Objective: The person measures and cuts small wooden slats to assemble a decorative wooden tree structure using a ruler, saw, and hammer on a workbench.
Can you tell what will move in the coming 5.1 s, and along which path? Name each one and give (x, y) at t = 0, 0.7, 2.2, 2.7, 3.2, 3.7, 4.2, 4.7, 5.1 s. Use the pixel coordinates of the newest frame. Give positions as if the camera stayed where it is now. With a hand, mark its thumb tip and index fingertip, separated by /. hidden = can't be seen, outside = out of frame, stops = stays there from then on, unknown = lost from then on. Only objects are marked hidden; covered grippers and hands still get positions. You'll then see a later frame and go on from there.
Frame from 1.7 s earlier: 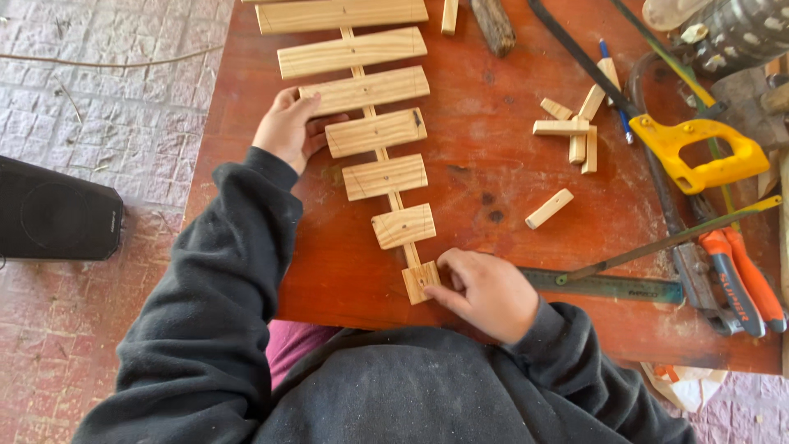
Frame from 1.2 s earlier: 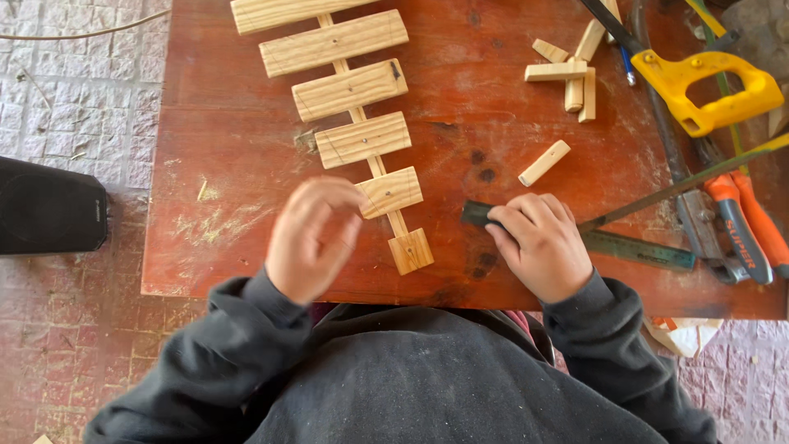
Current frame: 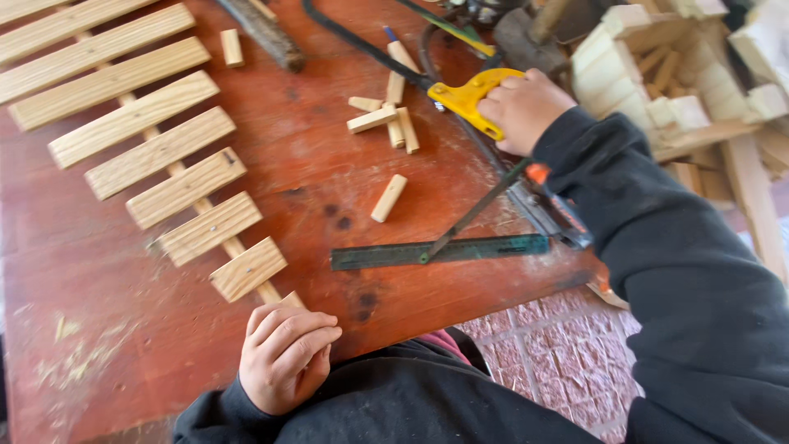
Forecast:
yellow-handled hacksaw: (425, 84) (377, 258) (327, 321) (318, 335) (318, 331) (315, 329) (282, 311) (267, 305) (271, 309)
wooden slat tree: (163, 150) (163, 150) (213, 222) stops
left hand: (326, 336)/(338, 333) (240, 371)/(245, 369) (288, 339)/(281, 334) (287, 339)/(282, 330) (286, 339)/(281, 331) (289, 336)/(282, 335) (291, 337)/(289, 331) (289, 338)/(284, 335) (288, 338)/(254, 336)
right hand: (502, 148)/(489, 116) (490, 359)/(475, 351) (430, 429)/(445, 430) (419, 438)/outside (419, 440)/(434, 443) (416, 433)/(432, 440) (379, 415)/(397, 425) (368, 409)/(381, 421) (371, 409)/(385, 422)

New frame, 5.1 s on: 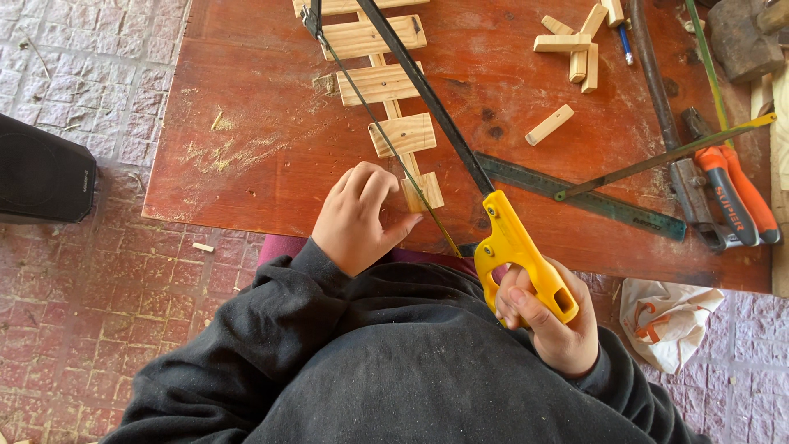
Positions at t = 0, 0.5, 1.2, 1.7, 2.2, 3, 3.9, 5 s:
yellow-handled hacksaw: (466, 154) (477, 147) (470, 151) (468, 156) (473, 160) (494, 189) (491, 183) (481, 155)
left hand: (418, 212)/(391, 196) (426, 217)/(401, 178) (426, 215)/(399, 186) (427, 216)/(396, 182) (426, 214)/(397, 184) (428, 214)/(397, 181) (427, 211)/(399, 186) (427, 219)/(405, 179)
right hand: (513, 288)/(519, 306) (519, 289)/(522, 308) (516, 285)/(519, 302) (513, 291)/(522, 306) (524, 297)/(532, 319) (539, 324)/(546, 343) (532, 318)/(543, 338) (512, 292)/(518, 306)

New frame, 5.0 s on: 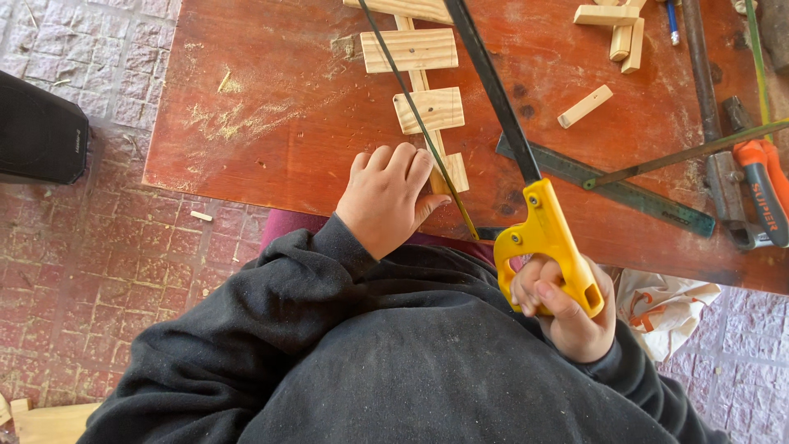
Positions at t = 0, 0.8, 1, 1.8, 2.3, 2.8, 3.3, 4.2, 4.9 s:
yellow-handled hacksaw: (515, 138) (548, 206) (511, 141) (545, 216) (494, 96) (534, 205) (519, 174) (542, 210) (527, 135)
left hand: (446, 204)/(426, 159) (450, 198)/(420, 164) (448, 198)/(420, 163) (440, 203)/(417, 166) (443, 203)/(422, 163) (446, 199)/(417, 163) (448, 199)/(415, 171) (441, 202)/(419, 165) (444, 202)/(419, 164)
right hand: (539, 287)/(543, 301) (584, 348)/(583, 362) (541, 281)/(542, 305) (576, 364)/(574, 375) (520, 246)/(519, 265) (568, 349)/(570, 361) (551, 311)/(555, 330) (570, 354)/(568, 367) (539, 285)/(535, 297)

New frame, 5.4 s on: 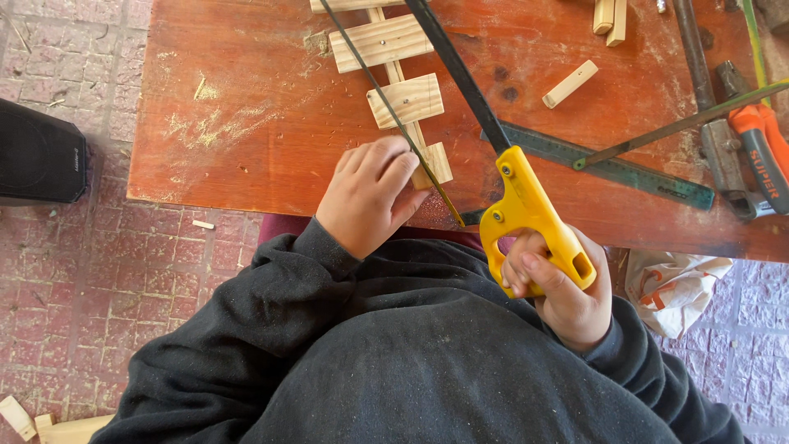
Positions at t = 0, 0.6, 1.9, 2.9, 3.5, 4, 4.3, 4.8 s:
yellow-handled hacksaw: (481, 109) (476, 119) (515, 186) (514, 185) (493, 139) (471, 104) (467, 84) (485, 129)
left hand: (427, 192)/(414, 164) (413, 180)/(392, 179) (412, 170)/(413, 190) (417, 172)/(414, 192) (416, 172)/(422, 186) stops
right hand: (527, 260)/(523, 270) (524, 268)/(516, 267) (567, 324)/(566, 336) (562, 324)/(564, 338) (537, 288)/(535, 297) (515, 254)/(513, 262) (499, 239)/(499, 249) (525, 277)/(525, 288)

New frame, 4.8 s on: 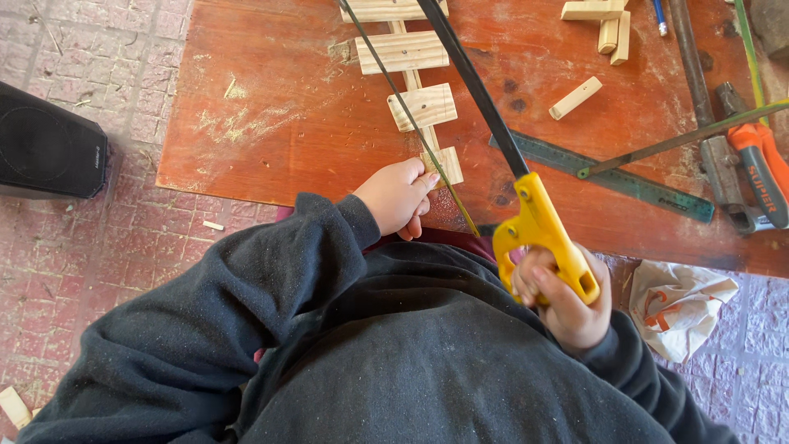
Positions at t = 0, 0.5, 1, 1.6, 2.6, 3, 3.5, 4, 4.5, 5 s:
yellow-handled hacksaw: (501, 133) (509, 133) (478, 85) (519, 163) (505, 146) (487, 108) (528, 172) stops
left hand: (432, 176)/(434, 192) (432, 175)/(437, 191) (433, 176)/(435, 194) (430, 172)/(434, 186) (431, 170)/(427, 187) (433, 171)/(428, 188) (401, 132)/(407, 145) (401, 130)/(405, 138) (398, 130)/(404, 139) (432, 174)/(421, 185)
right hand: (535, 274)/(535, 286) (539, 277)/(537, 288) (513, 229)/(513, 242) (553, 303)/(552, 313) (543, 281)/(549, 294) (525, 249)/(536, 265) (566, 304)/(569, 320) (563, 305)/(562, 321) (561, 313)/(561, 323) (563, 313)/(564, 324)

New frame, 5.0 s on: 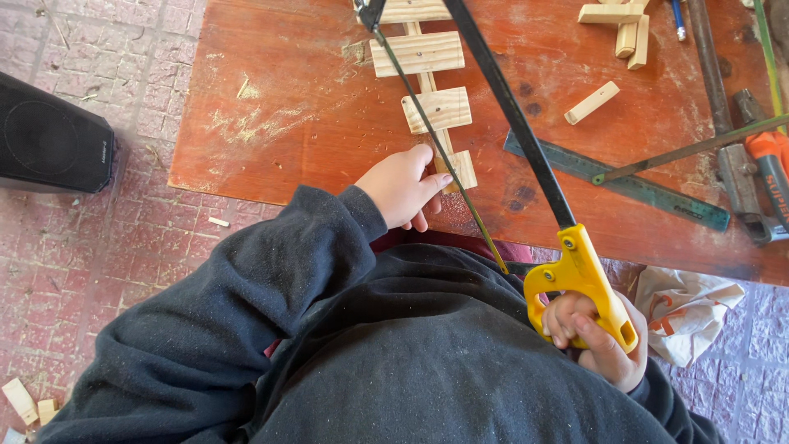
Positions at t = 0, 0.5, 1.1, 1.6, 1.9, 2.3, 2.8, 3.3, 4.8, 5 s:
yellow-handled hacksaw: (546, 180) (543, 183) (510, 129) (525, 144) (536, 172) (478, 81) (551, 193) (496, 87) (503, 127) (484, 105)
wooden slat tree: (418, 53) (418, 53) (420, 53) (418, 52) (416, 52) (415, 36) (418, 52) stops
right hand: (579, 322)/(579, 332) (573, 321)/(576, 334) (544, 272)/(543, 283) (567, 293)/(571, 301) (579, 310)/(581, 324) (526, 228)/(523, 239) (596, 332)/(594, 348) (529, 236)/(527, 248) (546, 271)/(544, 278) (521, 250)/(521, 254)

